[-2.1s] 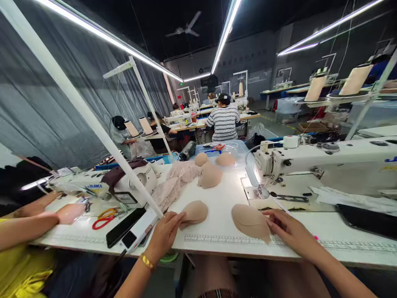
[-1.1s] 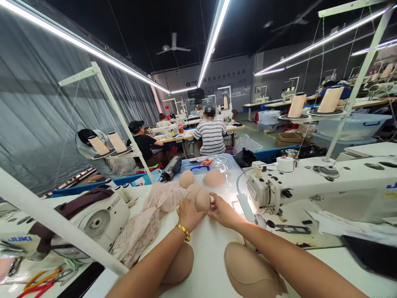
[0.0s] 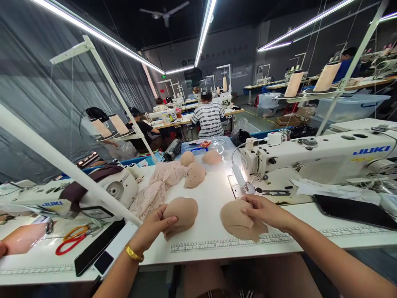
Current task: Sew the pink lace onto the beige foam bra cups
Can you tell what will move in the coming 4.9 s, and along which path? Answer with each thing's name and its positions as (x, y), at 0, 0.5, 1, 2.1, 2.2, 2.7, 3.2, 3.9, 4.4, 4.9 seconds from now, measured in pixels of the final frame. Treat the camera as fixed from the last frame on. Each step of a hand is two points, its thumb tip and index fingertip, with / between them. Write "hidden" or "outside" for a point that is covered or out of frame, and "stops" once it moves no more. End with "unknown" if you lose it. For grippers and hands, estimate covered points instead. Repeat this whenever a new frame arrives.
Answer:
stack of beige foam bra cups: (243, 225) (234, 219) (215, 262) (256, 297) outside (253, 295) (252, 297) outside (247, 292) (253, 297)
white pen with pink end: (288, 218) (288, 218) (288, 218) (273, 249) (271, 251) (278, 251) (273, 261) (269, 248) (282, 260) (279, 253)
left hand: (179, 216)/(180, 212) (198, 263)/(199, 260) (216, 261)/(213, 245) (235, 266)/(245, 253) (234, 264)/(246, 255) (229, 260)/(244, 257) (226, 257)/(238, 246) (228, 259)/(243, 252) (223, 257)/(233, 243) (229, 266)/(232, 246)
right hand: (241, 209)/(239, 209) (239, 219)/(232, 205) (256, 221)/(247, 206) (258, 241)/(255, 243) (256, 240)/(252, 241) (259, 241)/(255, 238) (257, 256)/(250, 246) (261, 246)/(250, 240) (265, 255)/(256, 239) (269, 247)/(257, 237)

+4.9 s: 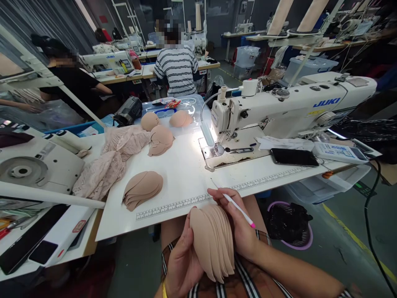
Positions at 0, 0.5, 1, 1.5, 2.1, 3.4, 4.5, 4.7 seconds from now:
stack of beige foam bra cups: (212, 242) (216, 241) (199, 239) (200, 239) (201, 239) (200, 236) stops
white pen with pink end: (236, 208) (242, 215) (242, 189) (232, 191) (230, 195) (228, 200) (232, 199) (228, 203)
left hand: (191, 225)/(195, 207) (196, 229)/(209, 216) (184, 248)/(188, 210) (189, 253)/(194, 213) (193, 252)/(197, 214) (193, 249)/(197, 212) stops
right hand: (229, 203)/(218, 196) (234, 213)/(223, 202) (236, 184)/(232, 195) (226, 187)/(225, 199) (223, 192)/(223, 204) (220, 201)/(220, 213) (225, 200)/(224, 211) (222, 203)/(221, 215)

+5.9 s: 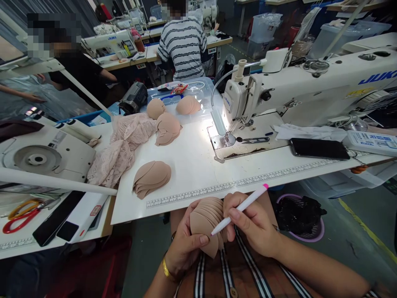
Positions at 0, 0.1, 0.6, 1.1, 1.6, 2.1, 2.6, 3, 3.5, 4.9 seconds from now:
stack of beige foam bra cups: (208, 224) (208, 224) (203, 198) (193, 209) (194, 214) (196, 214) (196, 214) (197, 213) (197, 213) (197, 209)
white pen with pink end: (239, 209) (246, 201) (244, 192) (249, 192) (231, 180) (239, 179) (236, 184) (237, 183) (229, 190) (229, 192)
left hand: (207, 239)/(206, 202) (206, 238)/(202, 201) (194, 225)/(171, 185) (175, 221)/(181, 193) (182, 227)/(182, 193) (184, 228)/(187, 196) (185, 228)/(188, 195) (188, 229)/(190, 194) (190, 228)/(193, 195) (192, 222)/(194, 193)
right hand: (232, 210)/(229, 220) (236, 202)/(226, 206) (210, 212)/(214, 184) (231, 186)/(225, 181) (227, 176)/(220, 189) (232, 179)/(225, 191) (230, 182)/(223, 194) (230, 184)/(222, 197) (223, 191)/(218, 203) (222, 194)/(217, 207)

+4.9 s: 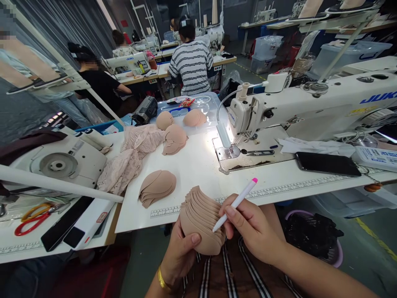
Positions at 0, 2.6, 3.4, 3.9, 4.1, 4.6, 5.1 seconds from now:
stack of beige foam bra cups: (202, 221) (185, 154) stops
stack of beige foam bra cups: (157, 187) (157, 187) (181, 195) (205, 229) (207, 250) (218, 248) (219, 258)
stack of beige foam bra cups: (174, 140) hidden (161, 145) stops
white pen with pink end: (235, 205) (243, 174) (203, 193) (217, 199) (218, 217) (234, 218) (232, 216)
right hand: (228, 207)/(223, 220) (238, 174)/(232, 181) (193, 194)/(191, 182) (201, 211)/(202, 192) (206, 229)/(202, 206) (218, 220)/(214, 204) (224, 210)/(217, 204)

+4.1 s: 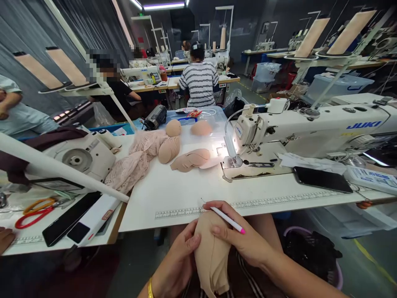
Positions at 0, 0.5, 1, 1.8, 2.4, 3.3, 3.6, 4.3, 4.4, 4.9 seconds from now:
stack of beige foam bra cups: (212, 251) (224, 250) (224, 260) (222, 247) (221, 235) (209, 231) (209, 231) (212, 228) stops
white pen with pink end: (225, 218) (240, 219) (238, 218) (248, 214) (239, 217) (256, 204) (251, 203) (254, 204) (253, 205) (252, 208)
left hand: (202, 233)/(209, 213) (206, 237)/(211, 215) (200, 227)/(216, 216) (198, 219)/(213, 211) (197, 217)/(215, 206) (187, 221)/(191, 200) (191, 223)/(194, 200) (191, 218)/(198, 202) (192, 218)/(198, 201) (196, 218)/(201, 200)
right hand: (215, 227)/(209, 207) (225, 220)/(221, 206) (231, 212)/(223, 207) (235, 209)/(228, 202) (226, 228)/(224, 199) (245, 199)/(242, 206) (240, 199)/(239, 210) (245, 200)/(241, 211) (243, 202)/(240, 212) (242, 205)/(239, 215)

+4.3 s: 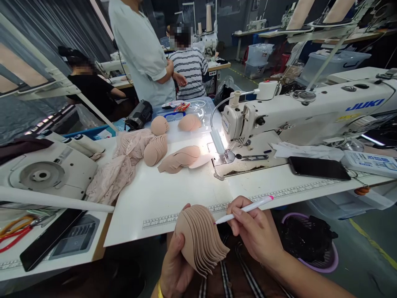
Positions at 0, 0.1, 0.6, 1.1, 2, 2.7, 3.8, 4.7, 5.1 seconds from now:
stack of beige foam bra cups: (200, 238) (200, 238) (202, 237) (203, 236) (206, 235) (205, 235) (203, 241) (189, 225) (191, 227)
white pen with pink end: (244, 210) (243, 211) (241, 215) (244, 215) (241, 221) (238, 224) (229, 222) (243, 195) (239, 196)
left hand: (177, 230)/(185, 210) (177, 230)/(185, 209) (182, 230)/(189, 206) (186, 229)/(190, 205) (190, 226)/(191, 204) (189, 225)/(190, 204) (209, 260)/(189, 201) (171, 230)/(179, 205) (176, 233)/(176, 205)
right hand: (233, 207)/(230, 218) (231, 208)/(229, 219) (231, 213)/(228, 223) (231, 214)/(228, 224) (229, 220)/(224, 228) (225, 224)/(220, 232) (215, 237)/(207, 208) (232, 192)/(226, 198) (232, 192)/(228, 205)

